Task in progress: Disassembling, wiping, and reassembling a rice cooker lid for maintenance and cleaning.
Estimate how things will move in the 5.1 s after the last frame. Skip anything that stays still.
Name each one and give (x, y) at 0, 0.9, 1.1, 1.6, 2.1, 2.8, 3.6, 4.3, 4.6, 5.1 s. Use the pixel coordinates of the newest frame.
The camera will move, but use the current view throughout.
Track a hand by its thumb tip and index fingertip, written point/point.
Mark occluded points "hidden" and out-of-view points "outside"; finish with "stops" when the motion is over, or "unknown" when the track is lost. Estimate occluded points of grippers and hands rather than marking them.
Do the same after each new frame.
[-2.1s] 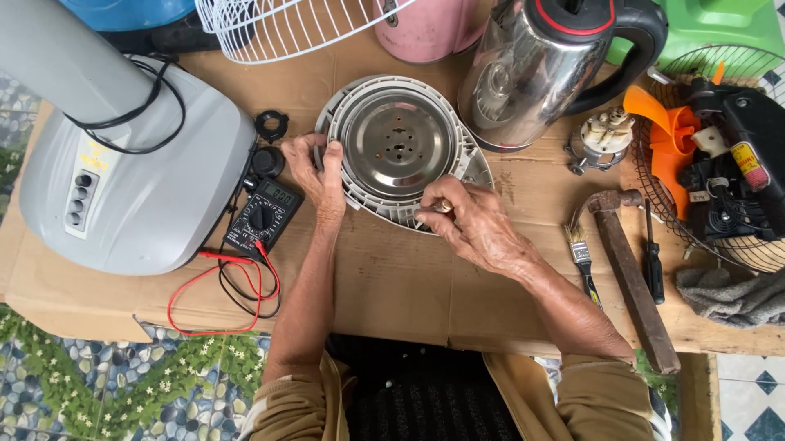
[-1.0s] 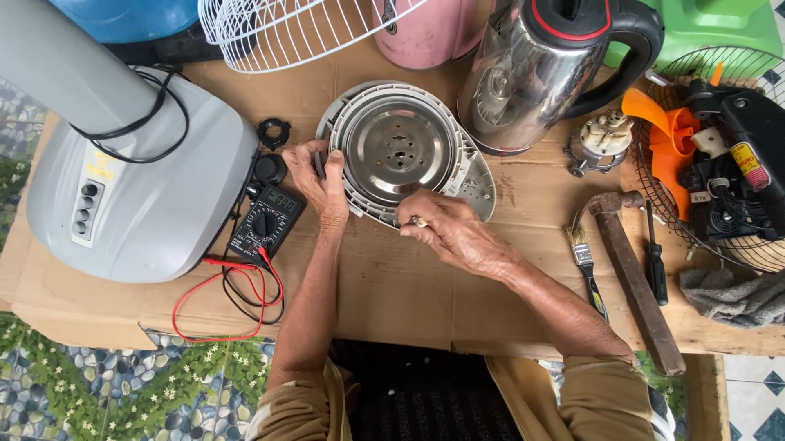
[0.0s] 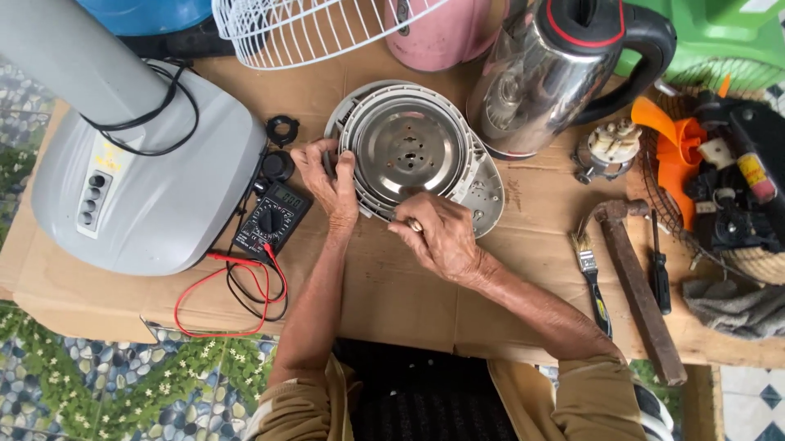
clear-handled tester screwdriver: (407, 222) (392, 211) (389, 207) (387, 210) (374, 214) (369, 209) (366, 208) (367, 204) (362, 202) (360, 201)
left hand: (351, 150)/(338, 143) (350, 150)/(337, 143) (351, 150)/(338, 143) (349, 149)/(313, 128) (346, 147)/(345, 135) (344, 146)/(343, 140) (343, 149)/(342, 143) stops
right hand: (391, 223)/(395, 213) (376, 214)/(381, 207) (372, 209)/(376, 203) (376, 211)/(379, 203) (367, 211)/(369, 203) (362, 211)/(367, 207) (355, 211)/(362, 204) (358, 205)/(364, 198) (350, 202)/(356, 198) (349, 207)/(357, 202)

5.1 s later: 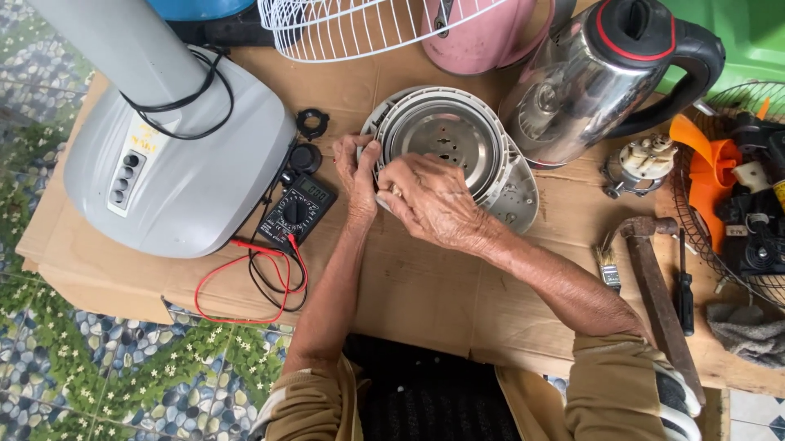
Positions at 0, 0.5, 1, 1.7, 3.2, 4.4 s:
grey rice cooker lid: (448, 159) (455, 161) (458, 161) (457, 161) (463, 168) (464, 169)
clear-handled tester screwdriver: (395, 191) (406, 200) (399, 194) (390, 202) (390, 191) (431, 234)
left hand: (376, 142)/(375, 139) (372, 139)/(366, 132) (369, 136)/(366, 123) (372, 134)/(372, 126) (385, 139)/(385, 124) (387, 136)/(386, 122)
right hand: (383, 196)/(392, 192) (398, 203)/(403, 197) (390, 197)/(398, 190) (381, 196)/(397, 199) (388, 195)/(391, 190) (423, 232)/(434, 227)

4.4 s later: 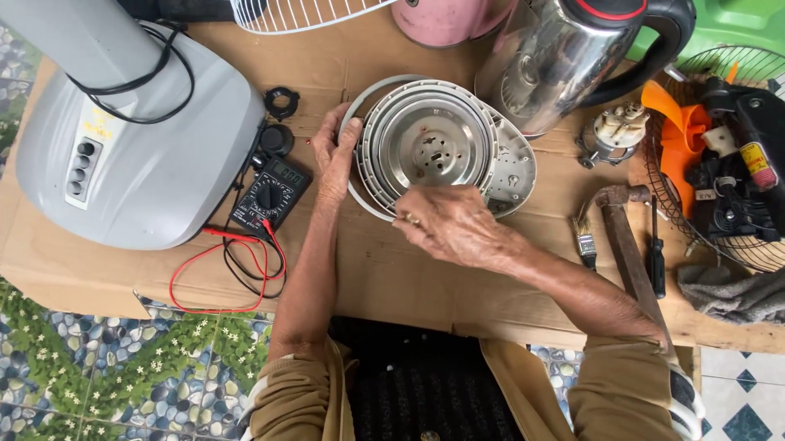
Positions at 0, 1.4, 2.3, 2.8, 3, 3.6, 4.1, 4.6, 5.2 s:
clear-handled tester screwdriver: (408, 219) (440, 233) (428, 235) (431, 238) (452, 239) (445, 249) (452, 243) (441, 247) (458, 236)
right hand: (400, 218)/(410, 212) (422, 228)/(426, 225) (422, 239)/(424, 236) (423, 231)/(427, 228) (428, 233)/(431, 228) (427, 239)/(429, 236) (424, 238)/(429, 235) (427, 247)/(428, 243) (428, 234)/(434, 231)

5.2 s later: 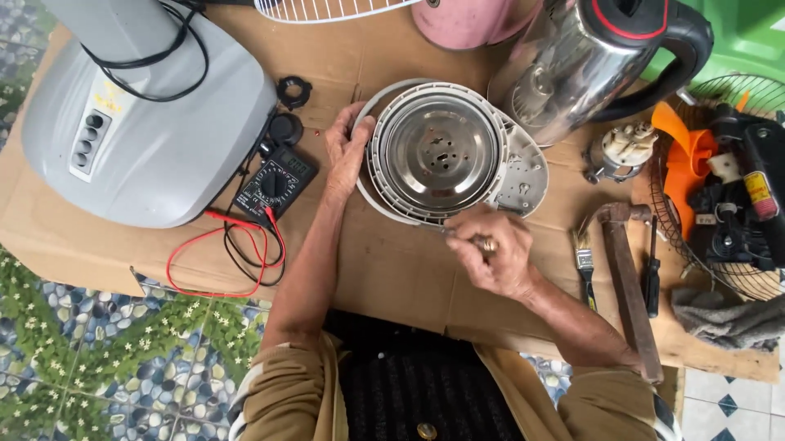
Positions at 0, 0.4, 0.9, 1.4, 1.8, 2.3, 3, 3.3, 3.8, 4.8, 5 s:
grey rice cooker lid: (449, 153) (451, 157) (449, 156) (449, 149) (423, 191) (425, 195) (420, 205) (418, 207) (407, 207) (388, 207) (375, 205)
clear-handled tester screwdriver: (470, 239) (449, 233) (542, 224) (557, 177) (515, 293) (555, 176) (546, 188) (533, 195) (504, 136) (416, 96) (427, 98)
left hand: (371, 119)/(373, 105) (370, 121)/(372, 106) (368, 121)/(370, 105) (399, 140)/(366, 109) (395, 135)/(397, 86) (407, 112)/(424, 98) (403, 126)/(420, 117) (396, 125)/(411, 115) (372, 119)/(386, 108) (417, 182)/(397, 62) (382, 162)/(377, 73)
right hand: (439, 235)/(446, 232) (438, 236)/(443, 234) (521, 209)/(526, 212) (548, 167)/(555, 163) (509, 284)/(512, 281) (558, 176)/(555, 175) (560, 180)/(554, 181) (534, 188)/(533, 189) (488, 133)/(477, 125) (387, 119)/(400, 97) (392, 108)/(399, 96)

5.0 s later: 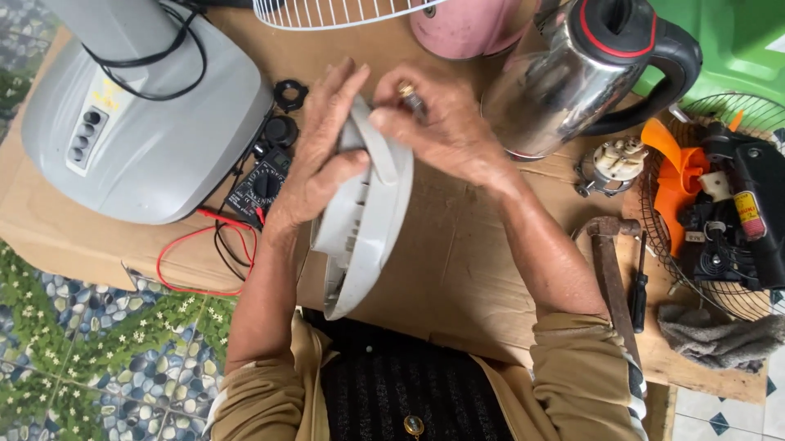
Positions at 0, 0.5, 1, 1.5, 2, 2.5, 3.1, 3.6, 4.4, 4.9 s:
grey rice cooker lid: (363, 208) (343, 198) (345, 212) (337, 208) (342, 206) (359, 196) (368, 187) (374, 188) (305, 203) (356, 199)
clear-handled tester screwdriver: (415, 104) (423, 116) (425, 158) (422, 168) (433, 171) (446, 147) (461, 136) (490, 156) (401, 190) (440, 186)
left hand: (370, 166)/(367, 79) (327, 158)/(337, 96) (357, 202)/(357, 138) (347, 189)/(340, 135) (347, 174)/(339, 121) (352, 128)/(346, 92) (367, 112)/(359, 79) (379, 110)/(365, 77) (264, 172)/(257, 127) (326, 185)/(298, 141)
right hand: (380, 113)/(387, 101) (501, 71)/(476, 77) (460, 127)/(452, 126) (460, 156)/(453, 152) (470, 156)/(461, 150) (488, 139)/(474, 136) (501, 136)/(490, 132) (498, 156)/(504, 150) (360, 158)/(357, 161) (401, 142)/(401, 142)

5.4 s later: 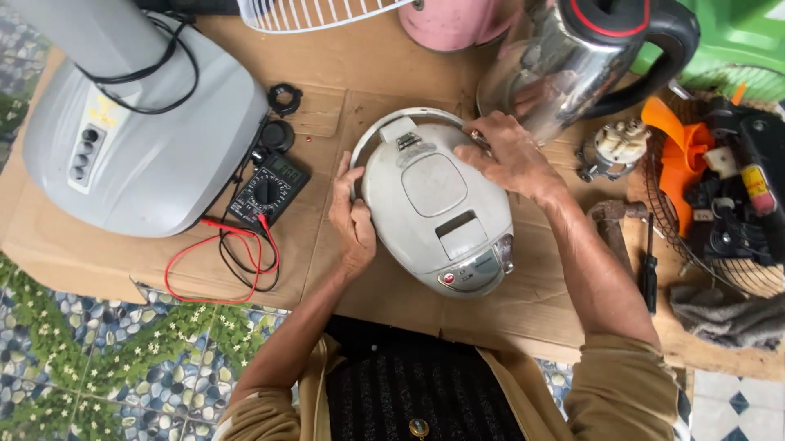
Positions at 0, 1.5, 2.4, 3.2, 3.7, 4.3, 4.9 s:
grey rice cooker lid: (437, 202) (440, 217) stops
clear-handled tester screwdriver: (480, 141) (416, 101) (419, 174) (465, 139) (458, 149) (468, 154) (537, 180)
left hand: (359, 198)/(362, 167) (386, 157)/(402, 128) stops
right hand: (460, 149)/(467, 133) (406, 77)/(413, 72) (417, 188)/(400, 185) (485, 129)/(484, 126) (470, 157)/(471, 147) (467, 154)/(470, 140) (536, 199)/(544, 188)

